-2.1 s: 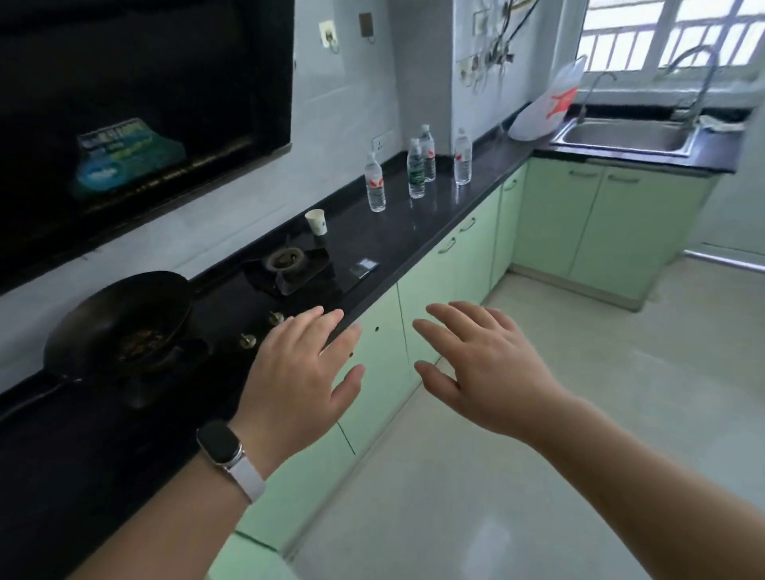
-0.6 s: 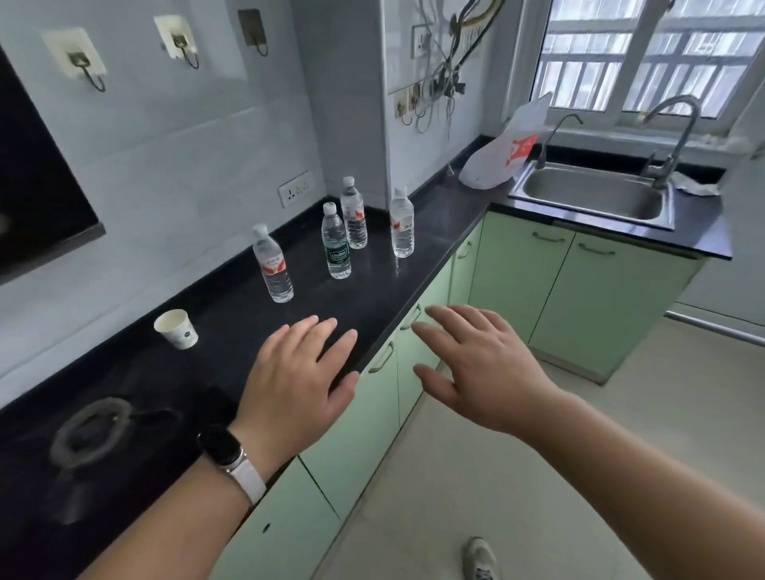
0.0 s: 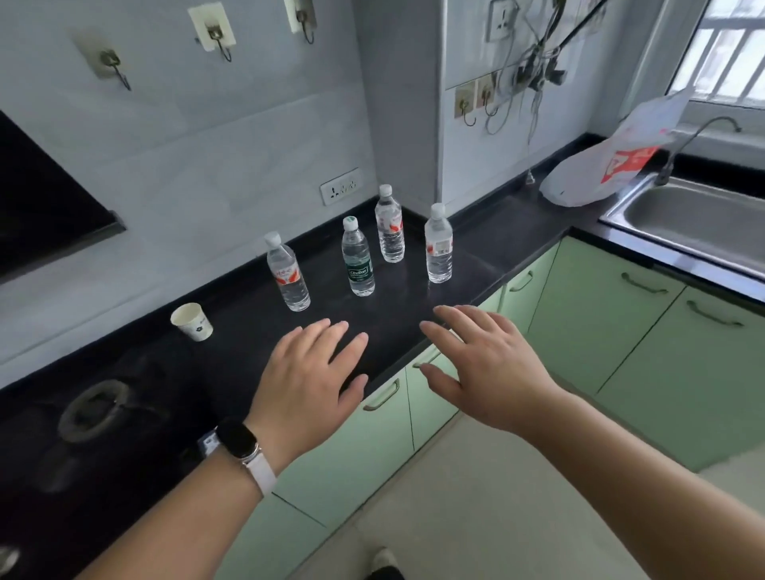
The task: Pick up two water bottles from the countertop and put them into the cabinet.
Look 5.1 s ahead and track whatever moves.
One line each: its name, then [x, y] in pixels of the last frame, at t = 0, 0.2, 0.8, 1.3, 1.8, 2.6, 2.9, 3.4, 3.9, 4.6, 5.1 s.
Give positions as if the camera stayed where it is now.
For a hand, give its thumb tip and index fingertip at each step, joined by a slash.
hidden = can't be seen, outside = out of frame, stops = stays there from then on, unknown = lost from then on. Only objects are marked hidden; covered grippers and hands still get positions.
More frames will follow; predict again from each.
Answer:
clear water bottle with red and white label: [288, 275] [288, 275] [288, 275] [286, 274] [285, 279] [261, 351] [203, 506] outside hidden hidden hidden
clear water bottle with dark green label: [357, 259] [357, 259] [357, 259] [357, 259] [356, 253] [311, 293] [260, 386] outside hidden hidden hidden
left hand: [357, 373]/[352, 338] [350, 356]/[346, 328] [315, 314]/[304, 307] [303, 277]/[280, 272] [304, 272]/[275, 272] [284, 339]/[249, 344] [234, 482]/[187, 507] outside unknown
right hand: [427, 367]/[432, 330] [417, 345]/[419, 315] [368, 287]/[375, 269] [359, 267]/[373, 252] [350, 267]/[355, 246] [313, 310]/[307, 287] [269, 414]/[255, 381] outside unknown

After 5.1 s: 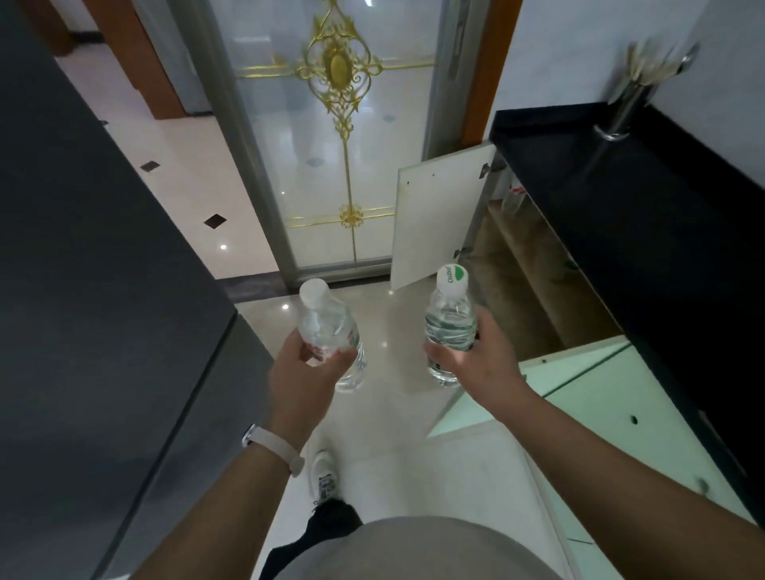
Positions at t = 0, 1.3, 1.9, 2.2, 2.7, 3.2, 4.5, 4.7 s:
clear water bottle with red and white label: [331, 336] [416, 162] [470, 169] [473, 172] [472, 201] [483, 252] [526, 207] [528, 206]
clear water bottle with dark green label: [451, 325] [473, 164] [516, 169] [508, 181] [499, 223] [505, 270] [545, 235] [548, 233]
left hand: [352, 351]/[330, 328] [422, 182]/[419, 159] [469, 185]/[470, 171] [472, 184]/[473, 176] [470, 216]/[472, 205] [484, 261]/[484, 255] [530, 215]/[533, 205] [533, 213]/[535, 202]
right hand: [421, 342]/[448, 317] [454, 176]/[470, 162] [496, 175]/[519, 169] [489, 182]/[513, 181] [484, 222]/[502, 223] [491, 268]/[507, 267] [533, 232]/[549, 229] [538, 230]/[551, 229]

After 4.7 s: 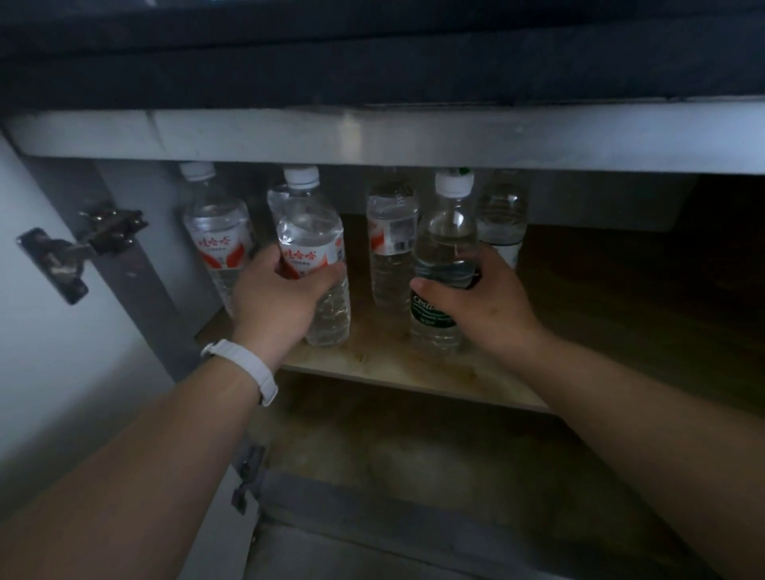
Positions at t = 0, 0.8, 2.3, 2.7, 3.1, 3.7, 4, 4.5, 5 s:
left hand: [342, 261]/[314, 242] [375, 424]/[352, 375] unknown
right hand: [412, 281]/[441, 248] [466, 391]/[470, 338] unknown

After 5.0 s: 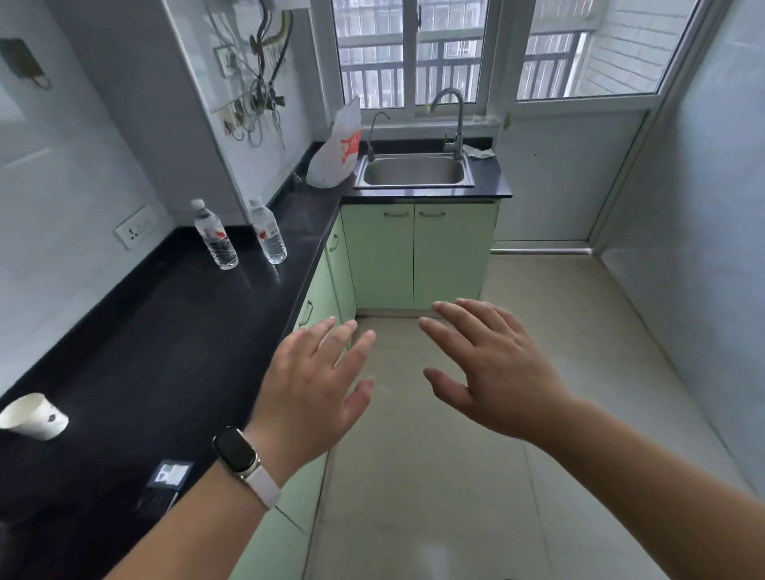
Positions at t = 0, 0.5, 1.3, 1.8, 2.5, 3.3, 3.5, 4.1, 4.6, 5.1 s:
clear water bottle with red and white label: [269, 234] [269, 234] [269, 234] [269, 234] [269, 234] [266, 237] [262, 237] [245, 252] [252, 260] [316, 276]
clear water bottle with red and white label: [215, 237] [215, 237] [215, 237] [215, 237] [215, 237] [215, 237] [215, 237] [212, 238] [215, 239] [250, 246]
left hand: [363, 372]/[358, 333] [399, 254]/[388, 234] [348, 220]/[334, 209] [300, 209]/[289, 200] [285, 207]/[268, 211] [279, 223]/[261, 223] [272, 223]/[256, 224] [254, 235]/[234, 241] [258, 240]/[242, 249] [312, 255]/[310, 265]
right hand: [429, 370]/[430, 324] [451, 246]/[441, 225] [392, 203]/[381, 192] [328, 190]/[320, 181] [297, 178]/[282, 177] [251, 205]/[236, 202] [239, 217]/[223, 212] [220, 236]/[203, 231] [225, 239]/[204, 231] [267, 243]/[243, 238]

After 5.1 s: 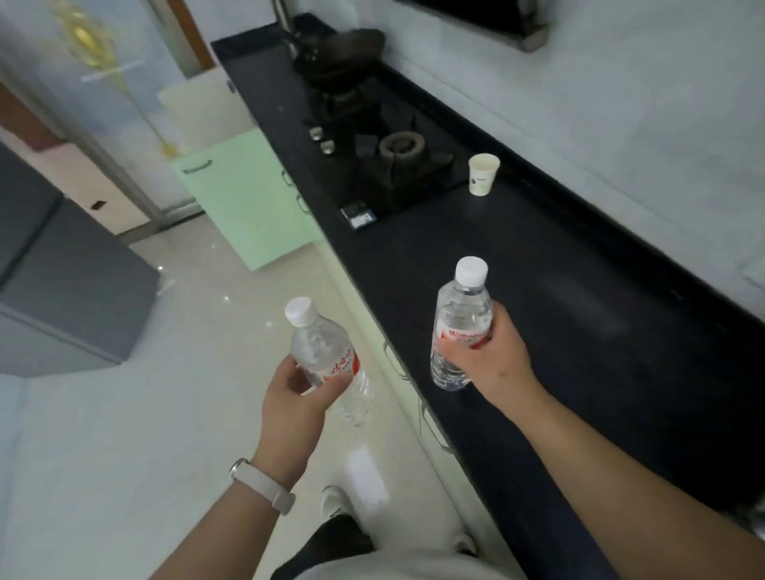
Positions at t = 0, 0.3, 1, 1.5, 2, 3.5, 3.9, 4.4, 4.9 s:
clear water bottle with red and white label: [330, 362] [220, 363] [19, 328] outside outside [8, 114] [53, 76] [117, 58] [162, 56]
clear water bottle with red and white label: [460, 325] [335, 309] [104, 270] [91, 212] [84, 155] [51, 89] [91, 55] [146, 52] [167, 50]
left hand: [347, 378]/[328, 352] [233, 374]/[215, 357] [25, 332]/[8, 321] [10, 263]/outside [5, 200]/outside [13, 115]/[2, 105] [54, 74]/[51, 67] [112, 55]/[119, 53] [155, 54]/[164, 51]
right hand: [438, 345]/[462, 310] [318, 327]/[328, 294] [89, 290]/[87, 259] [74, 225]/[79, 203] [68, 164]/[74, 145] [36, 92]/[48, 81] [80, 59]/[86, 47] [134, 53]/[144, 44] [160, 50]/[165, 41]

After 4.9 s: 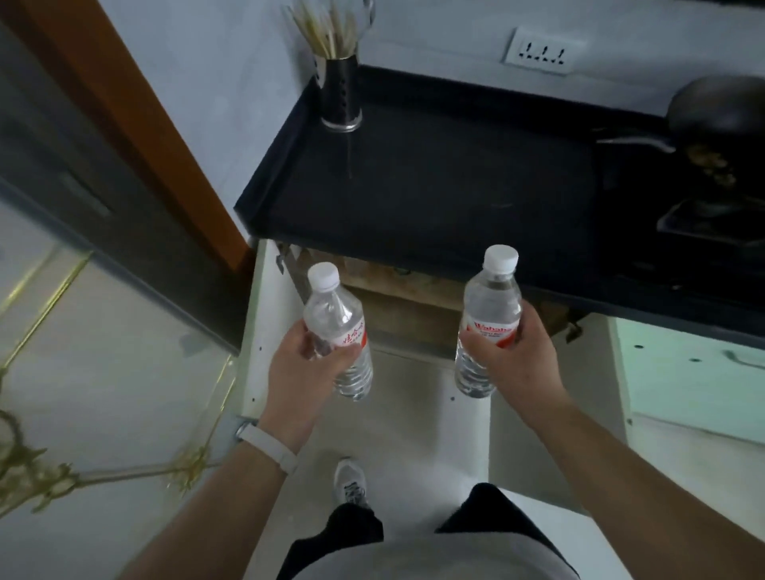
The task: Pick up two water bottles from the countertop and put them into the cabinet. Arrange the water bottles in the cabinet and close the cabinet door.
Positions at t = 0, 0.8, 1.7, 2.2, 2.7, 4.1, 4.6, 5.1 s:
clear water bottle with red and white label: [339, 334] [389, 330] [451, 320] [481, 298] [502, 280] [507, 271] stops
clear water bottle with red and white label: [489, 324] [469, 335] [492, 329] [522, 315] [538, 295] [540, 282] stops
left hand: [358, 349]/[334, 318] [405, 345]/[390, 325] [455, 330]/[453, 315] [485, 304]/[484, 285] [505, 288]/[510, 267] [477, 291]/[472, 266] [410, 283]/[402, 267] [414, 269]/[399, 248]
right hand: [461, 335]/[488, 306] [452, 343]/[469, 324] [478, 331]/[493, 324] [508, 314]/[528, 306] [524, 294]/[548, 286] [508, 304]/[527, 295] [437, 282]/[455, 264] [419, 251]/[438, 238]

